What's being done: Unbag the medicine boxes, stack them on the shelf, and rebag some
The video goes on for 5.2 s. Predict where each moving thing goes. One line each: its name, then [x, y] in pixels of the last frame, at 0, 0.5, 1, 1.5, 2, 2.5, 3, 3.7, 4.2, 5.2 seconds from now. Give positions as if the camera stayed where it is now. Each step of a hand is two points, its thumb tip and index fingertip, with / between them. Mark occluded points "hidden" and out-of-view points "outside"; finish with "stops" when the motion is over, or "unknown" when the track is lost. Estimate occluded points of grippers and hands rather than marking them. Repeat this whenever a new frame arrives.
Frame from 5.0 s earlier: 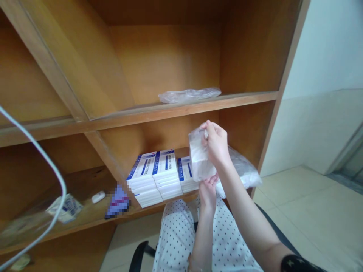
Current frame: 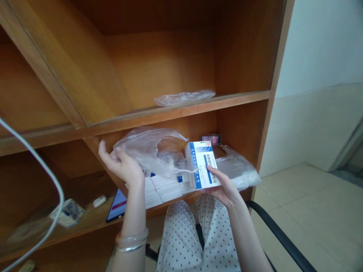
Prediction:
clear plastic bag: [147, 150] [150, 152] [153, 154] [167, 157] [167, 171] [175, 171] [179, 166] [173, 168] [173, 165] [172, 168]
bundle of white and blue medicine boxes: [201, 165] [187, 163] [185, 167] stops
right hand: [208, 168]/[202, 166] [195, 156]/[191, 163] [185, 168]/[186, 157] [186, 175]/[191, 158] [197, 177]/[197, 172] [209, 169]/[208, 173] [213, 167]/[208, 171] [217, 165]/[214, 157] [211, 170]/[225, 155] [214, 169]/[212, 164]

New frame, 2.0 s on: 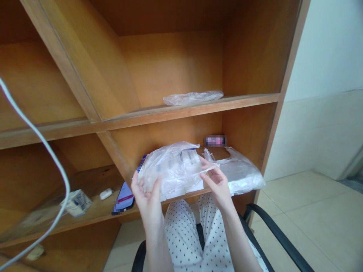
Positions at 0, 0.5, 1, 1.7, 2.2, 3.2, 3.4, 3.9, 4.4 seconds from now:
clear plastic bag: [173, 168] [181, 168] [185, 164] [179, 165] [179, 162] [178, 165] [178, 168] [178, 170] [183, 171]
left hand: [159, 179]/[137, 171] [167, 179]/[150, 180] [180, 179]/[164, 169] [156, 181]/[152, 174] [167, 182]/[156, 172] [150, 189]/[149, 184] [148, 189]/[148, 185] [161, 188]/[150, 182] [176, 182]/[161, 171]
right hand: [202, 175]/[202, 171] [214, 168]/[213, 172] [218, 167]/[213, 170] [223, 165]/[219, 157] [217, 169]/[230, 155] [219, 169]/[216, 164] [218, 166]/[210, 174] [212, 168]/[203, 173] [210, 168]/[205, 173]

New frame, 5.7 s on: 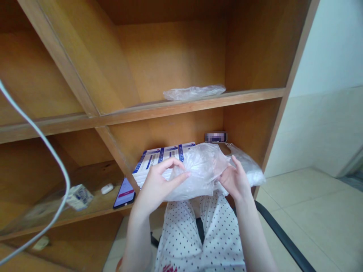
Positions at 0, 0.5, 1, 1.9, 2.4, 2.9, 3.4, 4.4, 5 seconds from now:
clear plastic bag: [197, 172] [203, 187] [238, 159] [234, 167] [233, 171] [232, 171] [232, 172] [232, 172] [234, 169]
left hand: [188, 173]/[185, 173] [183, 164]/[175, 172] [230, 177]/[229, 182] [219, 185]/[219, 183] [227, 160]/[221, 153] [224, 165]/[212, 158] [226, 164]/[214, 157] [235, 172]/[228, 166] [204, 175]/[206, 168]
right hand: [231, 157]/[219, 157] [242, 152]/[242, 147] [219, 126]/[218, 125] [208, 151]/[207, 145] [229, 152]/[227, 147] [228, 158]/[230, 152] [228, 158]/[230, 153] [229, 157]/[230, 154] [223, 155]/[221, 154]

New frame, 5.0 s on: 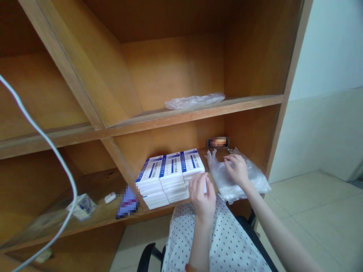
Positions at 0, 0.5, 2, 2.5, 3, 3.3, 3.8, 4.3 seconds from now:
left hand: [207, 182]/[209, 175] [184, 188]/[166, 182] [188, 191]/[170, 184] unknown
right hand: [226, 161]/[223, 159] [197, 184]/[204, 172] [205, 197]/[205, 190] [204, 192]/[204, 183] [204, 191]/[204, 179] [203, 191]/[205, 175] [203, 186]/[206, 176] [207, 183]/[207, 176]

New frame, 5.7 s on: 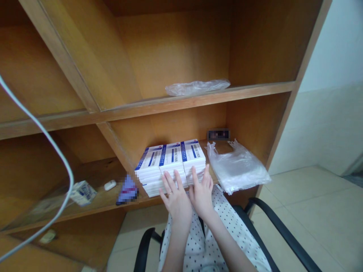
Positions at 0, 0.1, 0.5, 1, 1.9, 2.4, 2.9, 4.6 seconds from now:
clear plastic bag: [238, 167] [238, 167] [238, 167] [238, 167] [237, 167] [209, 170] [193, 192] [191, 221]
left hand: [184, 187]/[175, 172] [185, 187]/[176, 172] [187, 186]/[175, 174] [172, 181]/[159, 175] [166, 183]/[147, 180] [186, 164]/[191, 159] [173, 172]/[171, 168] unknown
right hand: [196, 186]/[193, 168] [196, 186]/[194, 167] [200, 182]/[207, 169] [208, 175]/[210, 165] [226, 171]/[225, 169] [207, 180]/[200, 178] [208, 179]/[201, 169] [242, 187]/[232, 193]

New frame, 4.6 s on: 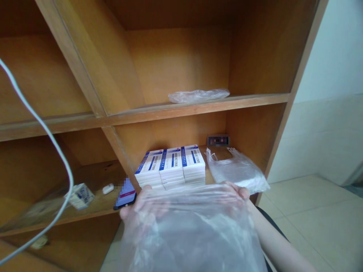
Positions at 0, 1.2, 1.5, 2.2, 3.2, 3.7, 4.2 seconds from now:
clear plastic bag: [190, 227] [168, 151] [173, 150] [179, 165] [209, 161] [225, 165] [235, 180]
bundle of white and blue medicine boxes: [193, 160] [193, 160] [196, 162] [200, 164] [241, 136] [252, 143] [227, 164]
right hand: [241, 194]/[231, 200] [204, 136]/[202, 134] unknown

